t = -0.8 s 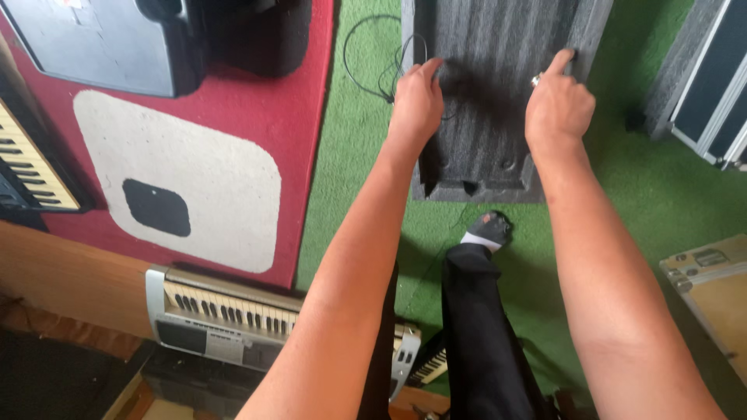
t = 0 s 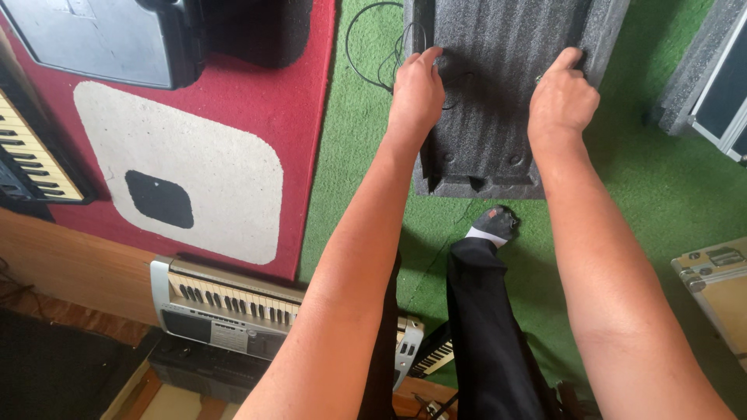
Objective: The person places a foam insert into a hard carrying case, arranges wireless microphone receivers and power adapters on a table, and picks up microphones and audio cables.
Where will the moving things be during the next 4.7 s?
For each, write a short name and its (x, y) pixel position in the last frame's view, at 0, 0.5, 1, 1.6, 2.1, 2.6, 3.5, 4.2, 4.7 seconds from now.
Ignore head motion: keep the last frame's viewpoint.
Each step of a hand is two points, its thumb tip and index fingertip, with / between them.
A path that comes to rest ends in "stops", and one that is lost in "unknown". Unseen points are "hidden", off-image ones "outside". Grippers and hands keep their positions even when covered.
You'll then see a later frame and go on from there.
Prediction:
black headset microphone with cable: (385, 56) (387, 51) (376, 110) hidden hidden hidden hidden hidden hidden
bunch of AA batteries: (538, 79) (538, 95) (536, 148) outside hidden hidden hidden hidden hidden
left hand: (433, 64)/(437, 45) (429, 74)/(434, 55) (403, 126)/(411, 103) unknown
right hand: (553, 73)/(583, 49) (542, 96)/(571, 78) (542, 134)/(526, 141) unknown

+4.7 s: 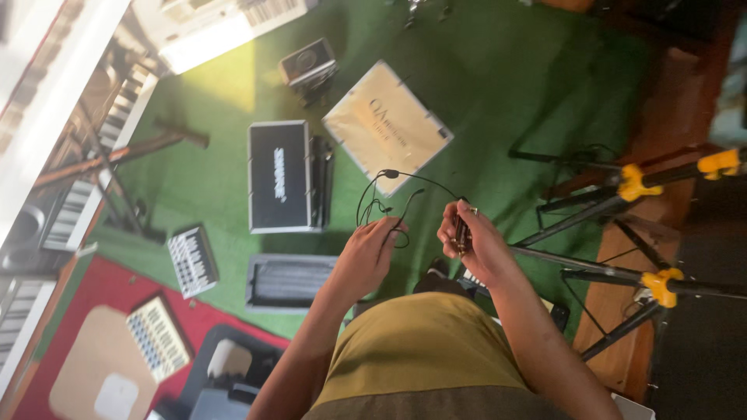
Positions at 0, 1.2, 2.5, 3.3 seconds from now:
black headset microphone with cable: (383, 201) outside outside outside
bunch of AA batteries: (461, 233) (635, 102) outside outside
left hand: (394, 234)/(401, 226) (564, 24)/(570, 33) outside outside
right hand: (463, 201)/(451, 217) (642, 89)/(644, 81) outside outside

